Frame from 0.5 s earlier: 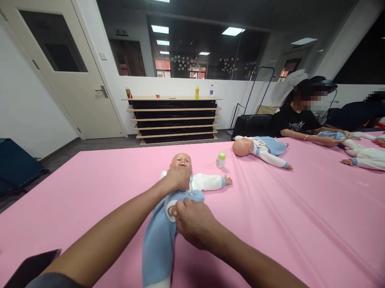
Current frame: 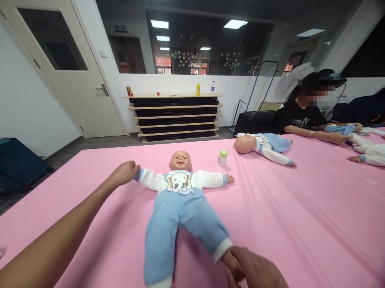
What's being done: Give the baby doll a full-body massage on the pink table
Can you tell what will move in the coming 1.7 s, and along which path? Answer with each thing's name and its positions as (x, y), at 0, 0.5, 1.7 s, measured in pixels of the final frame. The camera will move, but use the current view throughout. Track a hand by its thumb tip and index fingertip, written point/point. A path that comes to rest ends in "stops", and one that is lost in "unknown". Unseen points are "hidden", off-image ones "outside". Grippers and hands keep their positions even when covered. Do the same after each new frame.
left hand: (140, 165)/(136, 172) (146, 164)/(142, 170) (149, 164)/(146, 169)
right hand: (234, 265)/(232, 266) (236, 253)/(231, 248) unknown

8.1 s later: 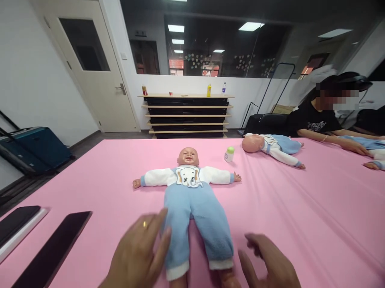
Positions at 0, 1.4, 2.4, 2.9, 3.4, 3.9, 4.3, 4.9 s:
left hand: (168, 233)/(173, 213) (186, 183)/(189, 171) (180, 182)/(187, 175) (184, 185)/(188, 174) (183, 184)/(186, 173) (188, 185)/(189, 172) (183, 182)/(189, 174) (186, 184)/(188, 174)
right hand: (235, 236)/(237, 224) (194, 185)/(189, 174) (196, 188)/(190, 175) (197, 182)/(195, 171) (197, 182)/(195, 171) (191, 187)/(189, 175) (195, 181)/(190, 177) (193, 183)/(192, 172)

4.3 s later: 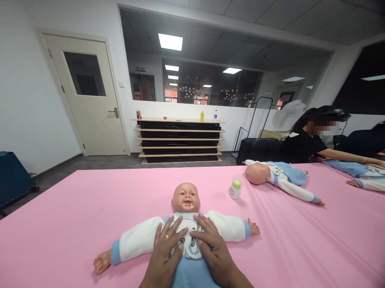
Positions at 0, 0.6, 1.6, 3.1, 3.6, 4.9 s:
right hand: (198, 242)/(190, 233) (195, 246)/(192, 224) (202, 243)/(194, 225) (195, 251)/(193, 224) (204, 247)/(194, 224) (200, 247)/(193, 224)

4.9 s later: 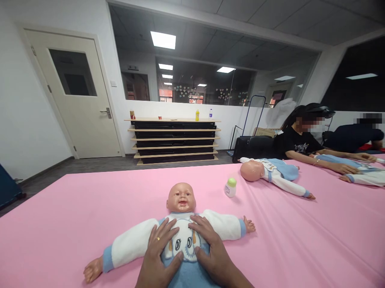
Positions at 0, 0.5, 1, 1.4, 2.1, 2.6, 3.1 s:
left hand: (179, 250)/(181, 229) (170, 242)/(180, 227) (173, 245)/(179, 227) (178, 247)/(180, 229) (174, 244)/(180, 229) (171, 243)/(180, 229) (170, 236)/(180, 226)
right hand: (196, 248)/(188, 225) (197, 246)/(189, 225) (194, 248)/(188, 225) (189, 252)/(188, 225) (197, 246)/(189, 225) (192, 246)/(189, 226) (196, 238)/(188, 225)

